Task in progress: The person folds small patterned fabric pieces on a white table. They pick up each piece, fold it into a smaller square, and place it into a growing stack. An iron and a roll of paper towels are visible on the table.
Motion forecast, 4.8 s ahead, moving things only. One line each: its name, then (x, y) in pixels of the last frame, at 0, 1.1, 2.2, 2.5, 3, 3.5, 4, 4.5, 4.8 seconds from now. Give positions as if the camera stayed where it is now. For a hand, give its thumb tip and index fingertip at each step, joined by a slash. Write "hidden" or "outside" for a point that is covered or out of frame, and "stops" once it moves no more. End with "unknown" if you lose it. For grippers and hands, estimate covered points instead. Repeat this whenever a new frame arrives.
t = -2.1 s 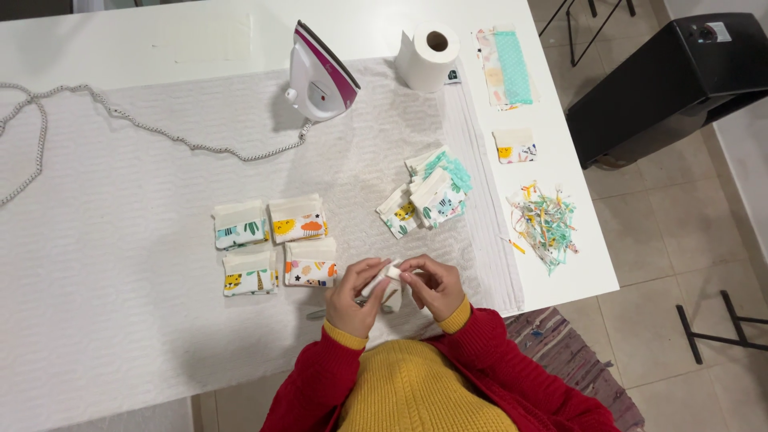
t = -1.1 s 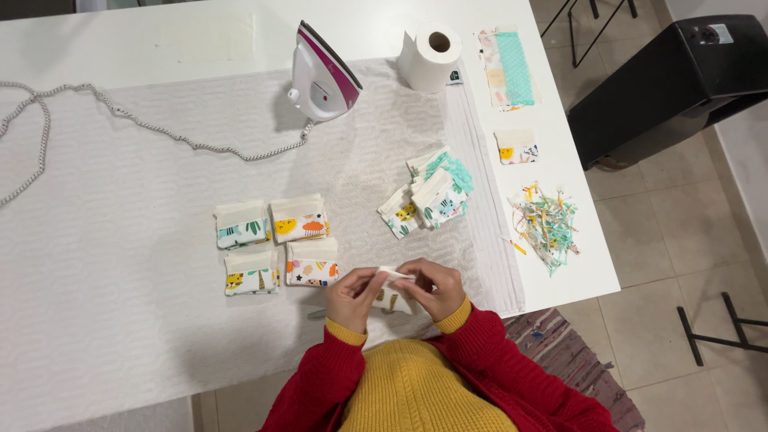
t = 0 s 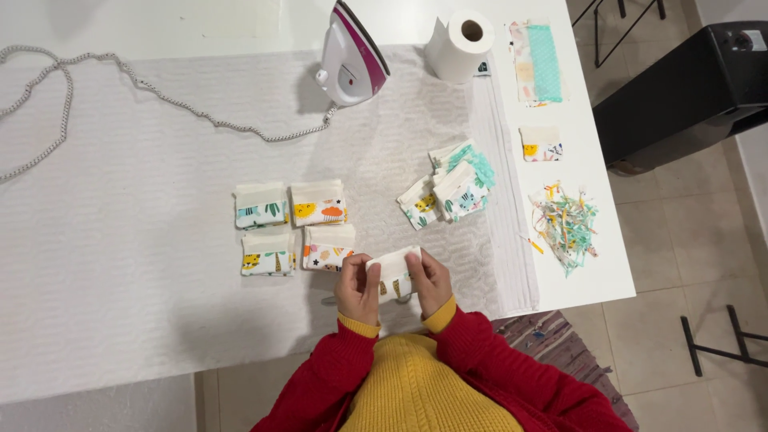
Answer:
fabric pouch with palm trunk and sloth print: (394, 274) (260, 249) stops
fabric pouch with yellow leopard and blue zebra print: (420, 205) (420, 205) (419, 256) (416, 249) (414, 233) (417, 232) (428, 235) (415, 244) (423, 253)
left hand: (379, 266)/(373, 264) (250, 241)/(240, 237) (396, 248)/(407, 238) (410, 252)/(410, 246) (411, 248)/(415, 240) (429, 239)/(421, 210) (438, 246)/(444, 214) (427, 235)/(418, 221) (433, 235)/(419, 221)
right hand: (411, 257)/(400, 266) (300, 261)/(297, 241) (444, 240)/(444, 236) (457, 235)/(465, 224) (433, 250)/(444, 237) (437, 256)/(441, 239) (447, 256)/(453, 237) (427, 266)/(436, 247) (432, 267)/(441, 258)

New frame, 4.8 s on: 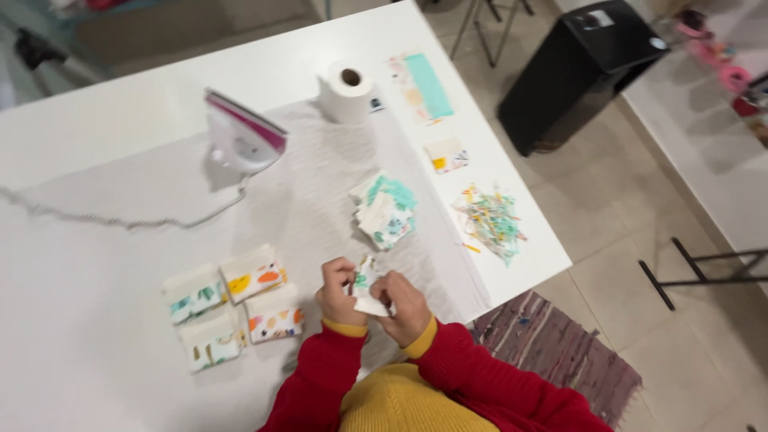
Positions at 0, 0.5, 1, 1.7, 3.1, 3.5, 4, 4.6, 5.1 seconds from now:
fabric pouch with yellow leopard and blue zebra print: (370, 288) (394, 301) (371, 303) (387, 301) (371, 291) (364, 310) (376, 307) (383, 314) (401, 308)
left hand: (366, 272)/(346, 264) (385, 316)/(385, 304) (344, 295)/(360, 307) (356, 304)/(374, 316) (369, 311)/(360, 305) (335, 298)/(333, 294) (352, 304)/(349, 301) (360, 296)/(362, 292) (397, 299)/(393, 289)
right hand: (371, 303)/(375, 293) (386, 288)/(388, 271) (392, 303)/(378, 304) (400, 279)/(390, 286) (381, 293)/(373, 291) (382, 290)/(372, 292) (396, 279)/(384, 286) (398, 283)/(387, 287) (411, 274)/(407, 286)

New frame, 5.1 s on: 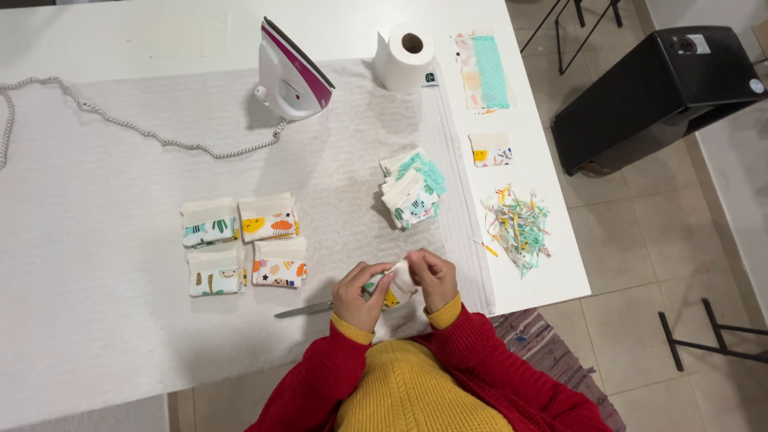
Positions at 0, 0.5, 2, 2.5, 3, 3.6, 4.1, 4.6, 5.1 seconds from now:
fabric pouch with yellow leopard and blue zebra print: (395, 286) (397, 289) (236, 312) (227, 298) (235, 296) (212, 272) (207, 265) stops
left hand: (392, 274)/(391, 263) (398, 281)/(381, 251) (216, 294)/(238, 292) (214, 281)/(235, 282) (227, 276)/(237, 285) (204, 279)/(204, 262) (201, 253)/(199, 242) (200, 269)/(201, 255) (216, 268)/(193, 250)
right hand: (414, 255)/(407, 266) (408, 276)/(403, 259) (272, 293)/(272, 281) (246, 279)/(251, 282) (255, 273)/(267, 276) (243, 274)/(246, 265) (230, 262)/(243, 251) (225, 268)/(223, 255) (232, 275)/(225, 252)

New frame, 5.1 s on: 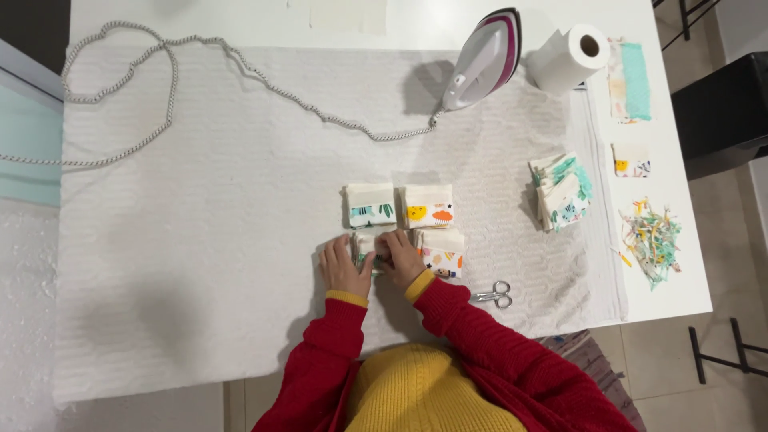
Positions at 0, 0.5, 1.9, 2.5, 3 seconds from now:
fabric pouch with yellow leopard and blue zebra print: (371, 251) (381, 252) (470, 148) stops
stack of leopard and palm print pouches: (371, 254) (380, 256) (471, 153) stops
stack of zebra and cactus print pouches: (371, 205) (369, 200) (517, 140) (528, 153) (528, 153)
stack of yellow sun and orange cloud print pouches: (428, 205) (428, 205) (428, 205) (439, 197) (472, 205)
left hand: (372, 254)/(352, 233) (372, 257)/(360, 242) (419, 147)/(394, 139) (435, 198)/(411, 187) (454, 197)/(431, 183)
right hand: (381, 262)/(380, 238) (371, 199)/(375, 167) (499, 146)/(502, 133) (445, 203)/(448, 185) (477, 206)/(495, 190)

